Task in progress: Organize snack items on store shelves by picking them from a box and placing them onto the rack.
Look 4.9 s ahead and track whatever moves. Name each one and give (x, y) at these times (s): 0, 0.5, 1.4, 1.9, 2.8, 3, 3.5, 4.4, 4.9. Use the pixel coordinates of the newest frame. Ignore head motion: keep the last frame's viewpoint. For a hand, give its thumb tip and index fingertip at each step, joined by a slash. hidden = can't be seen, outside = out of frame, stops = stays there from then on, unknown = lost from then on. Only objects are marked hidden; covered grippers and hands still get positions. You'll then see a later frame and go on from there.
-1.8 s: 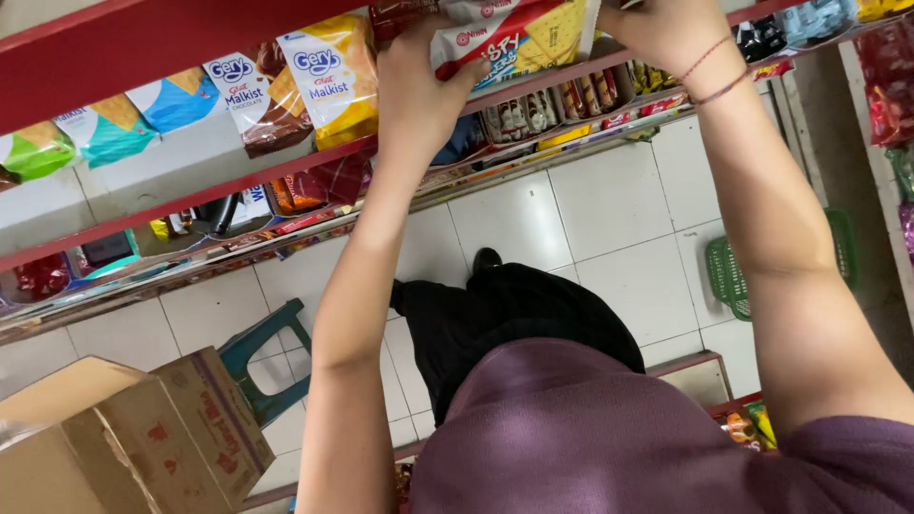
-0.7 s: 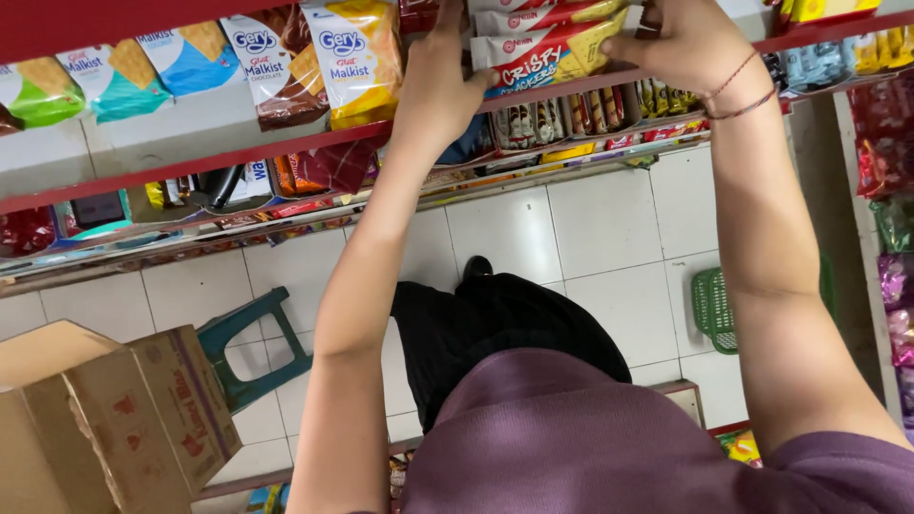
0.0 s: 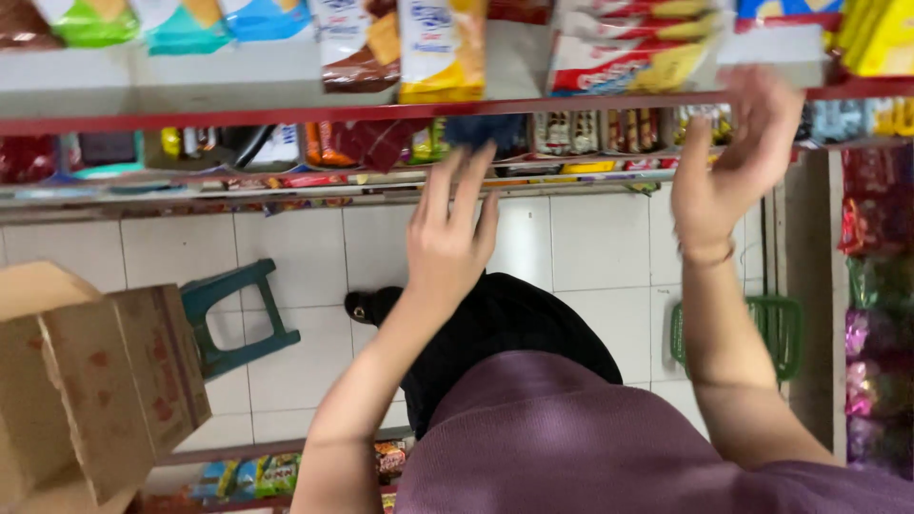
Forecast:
left hand: (489, 192)/(484, 147) (301, 417)/(287, 404) (13, 509)/outside (130, 386)/(138, 406) (149, 380)/(159, 386) (140, 400)/(148, 402) (98, 428)/(87, 417) outside outside
right hand: (685, 121)/(732, 80) (278, 339)/(255, 334) outside (98, 363)/(53, 347) (132, 400)/(102, 398) (137, 418)/(118, 414) (162, 357)/(134, 355) outside (19, 381)/(30, 371)

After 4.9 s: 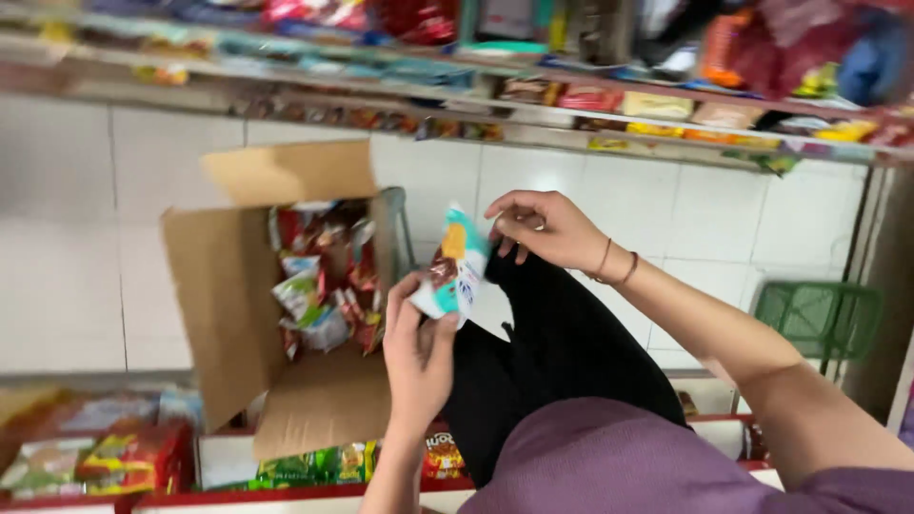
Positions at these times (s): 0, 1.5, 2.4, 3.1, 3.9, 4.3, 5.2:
teal and white Gery Malkist packet: (454, 268) (841, 276) (897, 184) outside outside outside outside
blue cloth: (877, 57) outside outside outside outside outside (897, 164)
left hand: (451, 309)/(443, 280) outside (855, 241)/(907, 149) (906, 230)/(877, 108) (913, 207)/outside (900, 248)/outside (858, 175)/outside
right hand: (498, 231)/(487, 224) (896, 281)/(859, 251) outside/(864, 145) outside (810, 192)/(766, 166) outside outside

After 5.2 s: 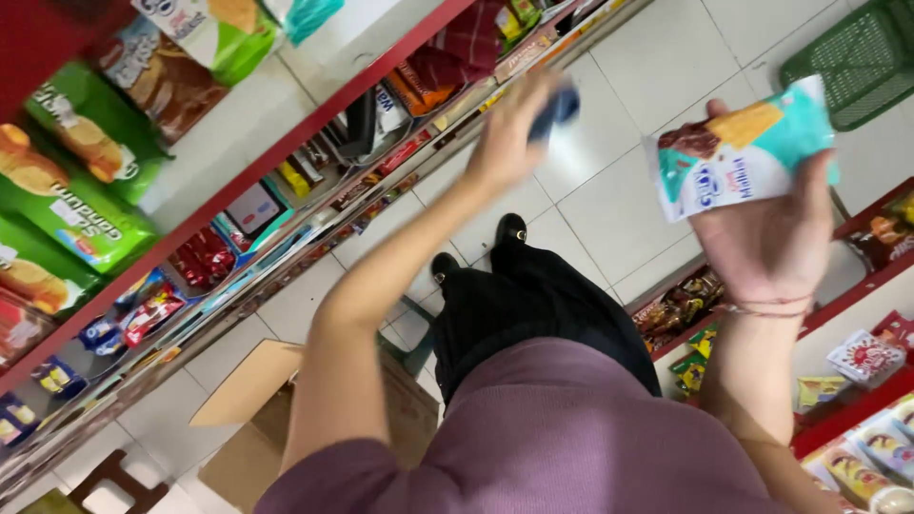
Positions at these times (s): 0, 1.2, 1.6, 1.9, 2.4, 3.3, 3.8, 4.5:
teal and white Gery Malkist packet: (743, 148) (694, 149) (686, 130) (678, 108) (576, 141) (600, 123) (637, 102) (607, 124)
blue cloth: (554, 110) outside stops
red plaid cloth: (464, 43) (662, 137) (646, 145) (561, 210) (529, 219) (540, 177) (463, 68) (443, 60)
black barcode scanner: (358, 126) (358, 126) (358, 126) (358, 126) (358, 126) (358, 126) (358, 126) (404, 95)
left hand: (547, 130)/(561, 78) (705, 181)/(690, 94) (690, 204)/(682, 122) (567, 203)/(520, 153) (568, 233)/(591, 198) (597, 211)/(574, 164) (456, 12)/(447, 17) (424, 126)/(412, 135)
right hand: (832, 156)/(752, 113) (726, 133)/(653, 121) (772, 110)/(655, 86) (807, 66)/(704, 36) (609, 121)/(553, 108) (664, 102)/(585, 81) (647, 121)/(623, 77) (602, 143)/(596, 113)

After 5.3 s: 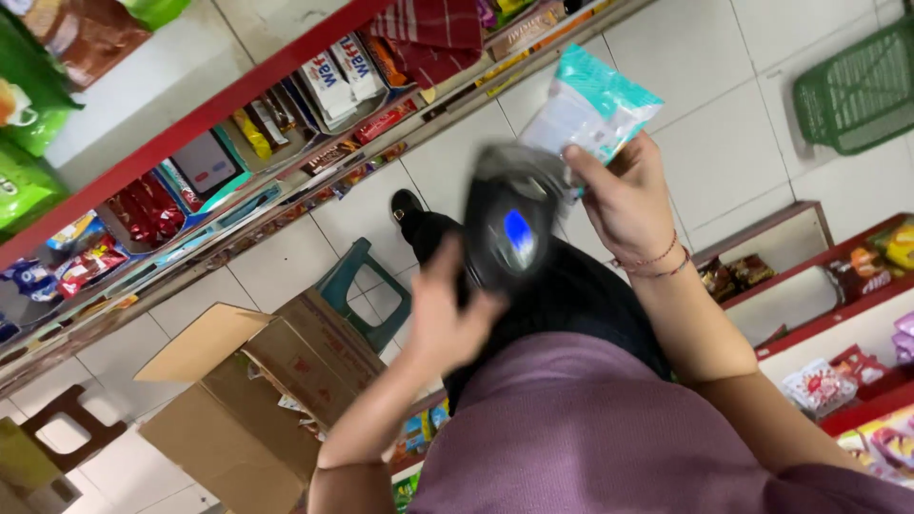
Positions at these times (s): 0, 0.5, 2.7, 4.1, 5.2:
teal and white Gery Malkist packet: (588, 114) (534, 136) hidden hidden hidden
black barcode scanner: (511, 221) (342, 55) (296, 115) stops
left hand: (500, 276)/(469, 231) (343, 48)/(321, 36) (352, 367)/(316, 360) (333, 405)/(328, 393) (254, 418)/(250, 411)
right hand: (571, 151)/(574, 117) (579, 189)/(529, 110) (352, 38)/(346, 16) (290, 356)/(264, 349) (238, 407)/(238, 401)

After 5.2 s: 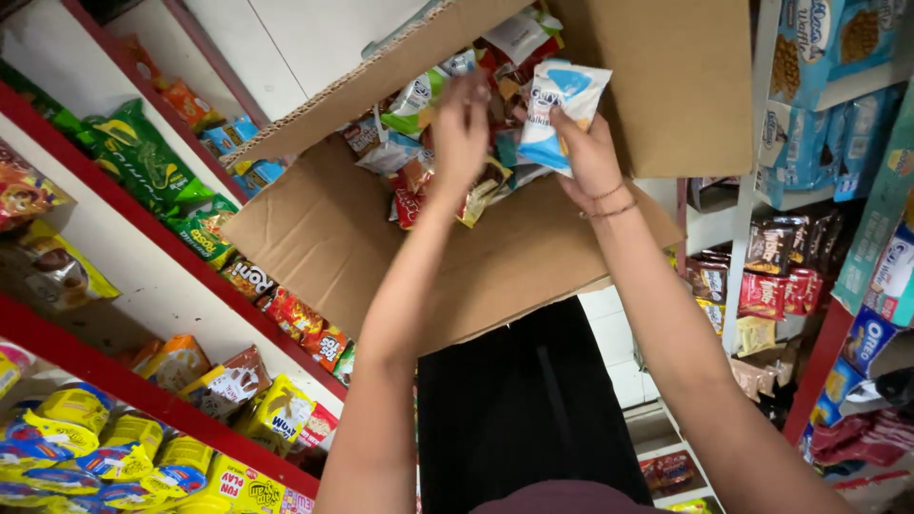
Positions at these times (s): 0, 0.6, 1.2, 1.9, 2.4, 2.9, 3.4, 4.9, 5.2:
blue and white Gery Malkist packet: (561, 114) (599, 114) (849, 401) outside outside outside outside outside outside
blue and white Gery Malkist packet: hidden (502, 102) outside outside outside outside outside hidden hidden
left hand: (483, 98)/(488, 76) (478, 112)/(486, 92) outside outside outside outside outside outside unknown
right hand: (546, 114)/(539, 91) (588, 129)/(598, 102) (825, 446)/(894, 390) outside outside unknown

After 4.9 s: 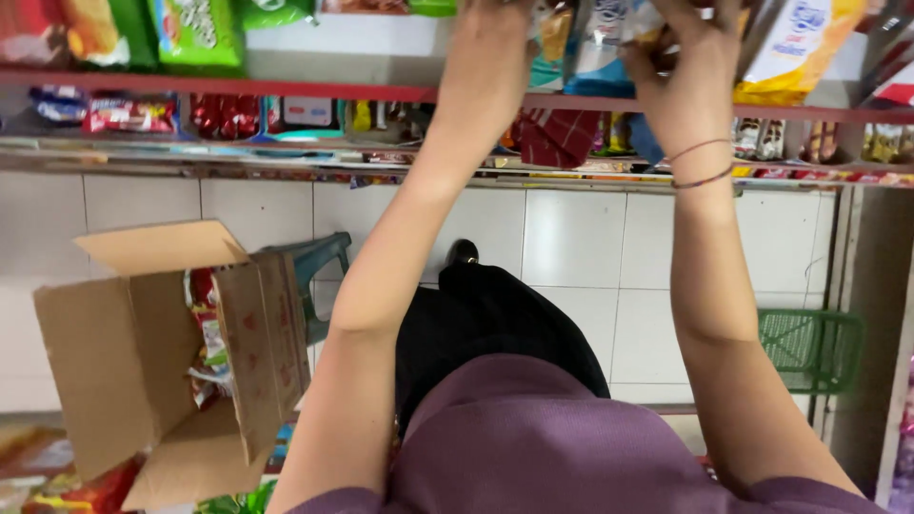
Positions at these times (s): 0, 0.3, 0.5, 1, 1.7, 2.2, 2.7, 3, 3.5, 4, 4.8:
blue and white Gery Malkist packet: hidden hidden hidden hidden hidden (239, 368) (172, 384) (206, 377) (170, 269) (169, 259) (164, 263)
right hand: (637, 53)/outside (625, 65)/(635, 23) (557, 115)/(566, 101) (189, 371)/(163, 362) (236, 340)/(218, 336) (244, 311)/(239, 313) (177, 376)/(178, 368) (215, 382)/(192, 366) (176, 286)/(168, 264) (157, 257)/(163, 248) (149, 260)/(159, 253)

